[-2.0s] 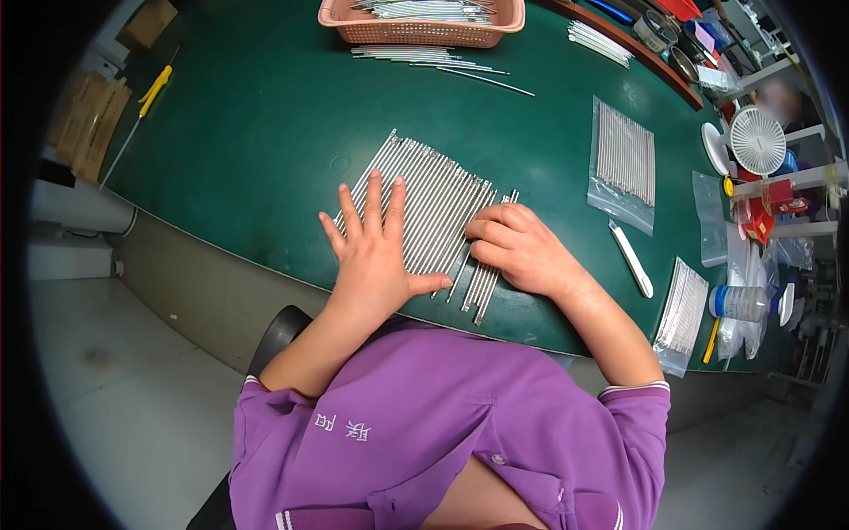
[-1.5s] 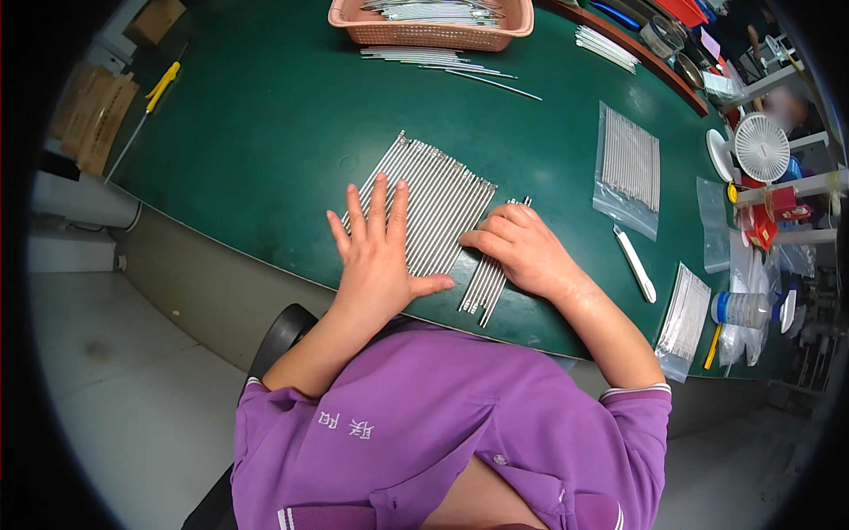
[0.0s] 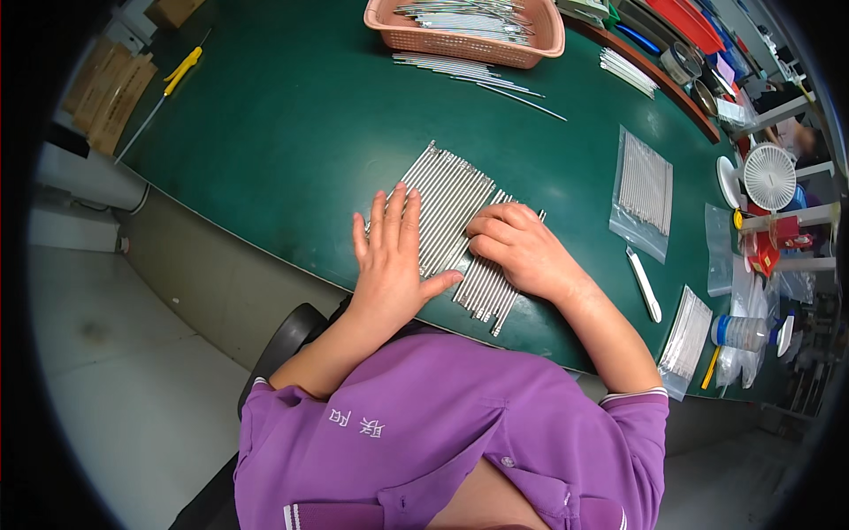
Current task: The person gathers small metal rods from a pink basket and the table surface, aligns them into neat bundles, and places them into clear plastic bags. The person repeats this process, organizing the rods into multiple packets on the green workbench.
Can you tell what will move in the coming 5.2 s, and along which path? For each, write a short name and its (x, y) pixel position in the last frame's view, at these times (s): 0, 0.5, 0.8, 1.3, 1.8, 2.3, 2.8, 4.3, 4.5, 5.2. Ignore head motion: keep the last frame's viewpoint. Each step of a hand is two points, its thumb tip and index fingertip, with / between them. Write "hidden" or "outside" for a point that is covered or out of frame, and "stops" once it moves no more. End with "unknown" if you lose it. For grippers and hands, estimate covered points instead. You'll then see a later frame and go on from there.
large bundle of metal rods: (475, 245) (475, 249) (475, 258) (475, 260) (478, 265) (480, 269) (478, 269) (482, 261) (481, 263) (491, 249)
small bunch of metal rods: hidden (414, 184) (413, 186) (412, 187) (411, 187) (409, 189) (409, 188) (324, 129) (303, 116) (298, 126)
right hand: (487, 253)/(477, 246) (478, 247)/(470, 238) (473, 244)/(464, 236) (465, 236)/(456, 229) (463, 223)/(442, 213) (458, 222)/(438, 212) (451, 226)/(443, 220) (460, 212)/(448, 210) (461, 212)/(448, 210) (524, 289)/(503, 244)

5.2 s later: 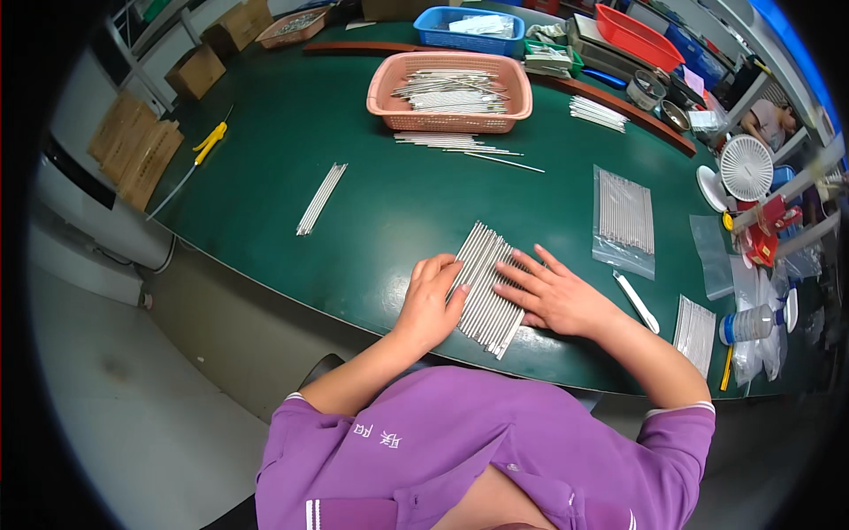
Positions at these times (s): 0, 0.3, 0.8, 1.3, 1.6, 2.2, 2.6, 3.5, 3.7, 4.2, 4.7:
large bundle of metal rods: (490, 289) (480, 273) (469, 278) (525, 258) (574, 266) (567, 260) (564, 257) (610, 295) (601, 277) (595, 271) (629, 323)
left hand: (466, 291)/(460, 263) (481, 291)/(471, 259) (456, 285)/(466, 259) (534, 309)/(586, 201) (594, 301)/(603, 249) (606, 257)/(601, 236) (599, 259)/(590, 243) (551, 241)/(567, 255) (607, 272)/(610, 227) (622, 270)/(623, 241) (599, 258)/(604, 233)
right hand: (523, 321)/(499, 283) (494, 281)/(480, 245) (482, 284)/(480, 268) (518, 282)/(533, 262) (539, 279)/(554, 248) (535, 261)/(540, 251) (532, 269)/(544, 251) (579, 284)/(588, 283) (580, 254)/(584, 252) (576, 256)/(582, 237) (602, 315)/(607, 317)

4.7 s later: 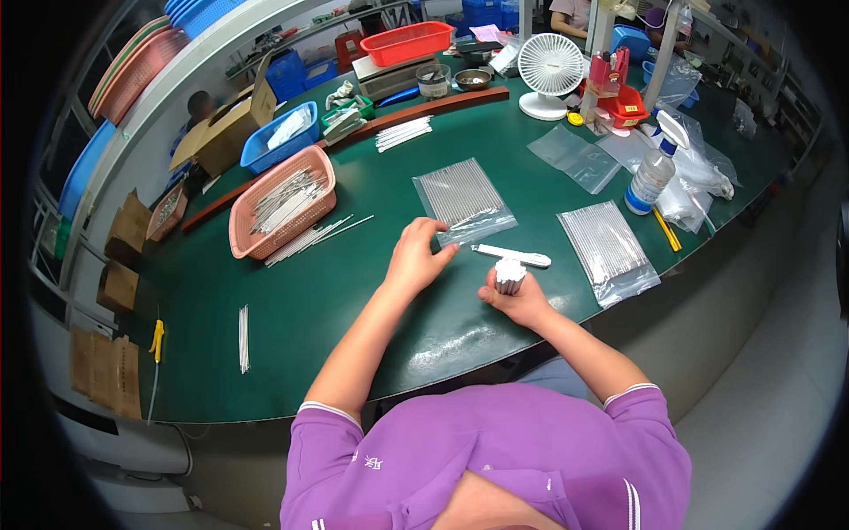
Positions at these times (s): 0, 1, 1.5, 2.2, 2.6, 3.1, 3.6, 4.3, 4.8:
large bundle of metal rods: (509, 278) (490, 248) (504, 251) (519, 308) (529, 275) (400, 324) (405, 320) (421, 303) (418, 296)
clear zip bag: (574, 158) (574, 158) (574, 158) (567, 154) (504, 163) (365, 317) (334, 326) (374, 311) (373, 281)
left hand: (452, 248)/(443, 226) (458, 213)/(450, 215) (457, 216)/(451, 215) (591, 189)/(587, 182) (478, 177)/(478, 175) (358, 354)/(362, 352) (393, 338)/(396, 346) (402, 338)/(395, 346) (412, 331)/(402, 309)
right hand: (476, 291)/(487, 287) (467, 248)/(478, 255) (487, 259)/(490, 262) (498, 316)/(504, 302) (502, 289)/(507, 280) (392, 354)/(391, 334) (393, 353)/(402, 334) (417, 322)/(426, 314) (412, 312)/(423, 304)

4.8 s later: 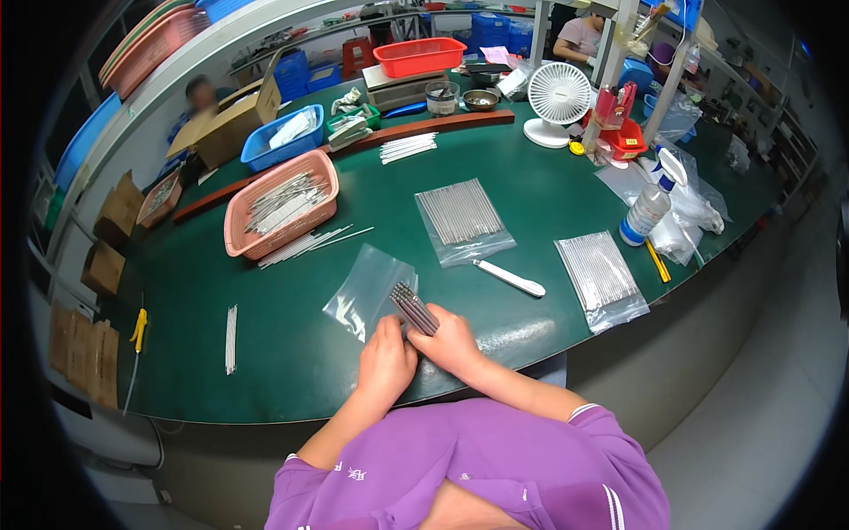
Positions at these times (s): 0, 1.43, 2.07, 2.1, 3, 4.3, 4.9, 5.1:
large bundle of metal rods: (415, 310) (486, 230) (528, 213) (527, 213) (522, 223) stops
clear bag filled with rods: (464, 221) (464, 221) (465, 217) (464, 218) (459, 215) (426, 253) (390, 326) (398, 309)
clear zip bag: (371, 291) (358, 284) (350, 279) (350, 279) (350, 279) (357, 278) (337, 294) (352, 284)
left hand: (407, 344)/(399, 322) (348, 330)/(341, 303) (445, 241)/(427, 238) (443, 240)/(427, 239) (450, 239)/(443, 235) (375, 316)/(371, 307) (378, 302)/(376, 283) (392, 302)/(394, 284)
right hand: (408, 325)/(420, 319) (479, 257)/(493, 247) (514, 220)/(540, 200) (514, 218)/(539, 197) (453, 219)/(492, 215) (436, 268)/(440, 247) (425, 337)/(422, 313) (422, 321)/(423, 293)

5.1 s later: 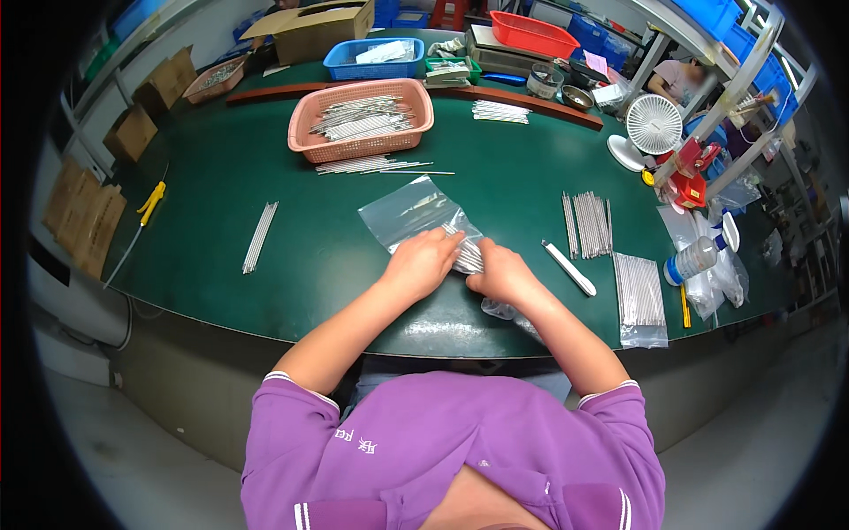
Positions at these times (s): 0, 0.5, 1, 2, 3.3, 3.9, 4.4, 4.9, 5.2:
clear bag filled with rods: (464, 260) (444, 246) (420, 208) (434, 230) (461, 243) (484, 218) (485, 259) stops
clear zip bag: (418, 220) (429, 217) (421, 206) (428, 233) (457, 246) (480, 206) (480, 264) (475, 270) (472, 270)
left hand: (455, 251)/(461, 234) (429, 268)/(433, 246) (426, 251)/(438, 232) (418, 275)/(419, 260) (430, 278)/(431, 271) (434, 172)/(427, 170) (447, 313)/(444, 314) (437, 275)/(441, 260) (442, 277)/(456, 251)
right hand: (474, 280)/(482, 253) (476, 318)/(461, 278) (448, 247)/(434, 227) (476, 250)/(478, 217) (508, 273)/(504, 261) (532, 186)/(522, 176) (518, 308)/(517, 299) (465, 297)/(465, 269) (460, 299)/(455, 268)

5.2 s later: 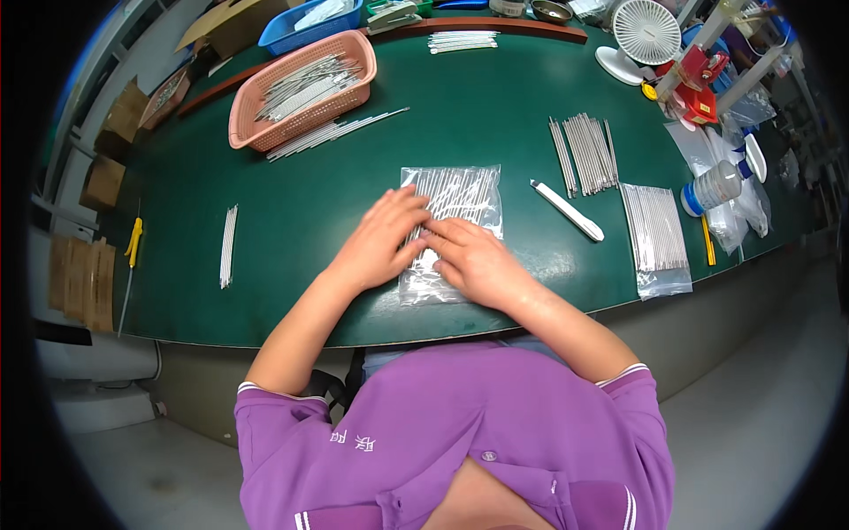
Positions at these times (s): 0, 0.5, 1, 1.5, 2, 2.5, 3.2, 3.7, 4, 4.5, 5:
clear bag filled with rods: (451, 225) (463, 230) (464, 219) (465, 217) (465, 216) (476, 216) (460, 222) (462, 222) (452, 190) (446, 164) (446, 180)
clear zip bag: (451, 232) (462, 235) (464, 224) (468, 221) (468, 220) (478, 220) (464, 225) (466, 225) (456, 191) (451, 164) (450, 180)
left hand: (419, 246)/(428, 214) (434, 263)/(444, 226) (448, 244)/(462, 217) (484, 240)/(495, 203) (450, 242)/(462, 215) (411, 199)/(430, 190) (415, 208)/(412, 198) (425, 240)/(411, 222) (426, 225)/(407, 197) (422, 208)/(427, 169) (442, 229)/(438, 182)
right hand: (442, 268)/(430, 234) (500, 258)/(497, 219) (502, 257)/(503, 237) (528, 254)/(530, 236) (475, 263)/(475, 235) (444, 260)/(453, 204) (449, 284)/(446, 227) (446, 283)/(453, 246) (463, 231)/(475, 198) (494, 179)/(496, 154) (476, 228)/(478, 203)

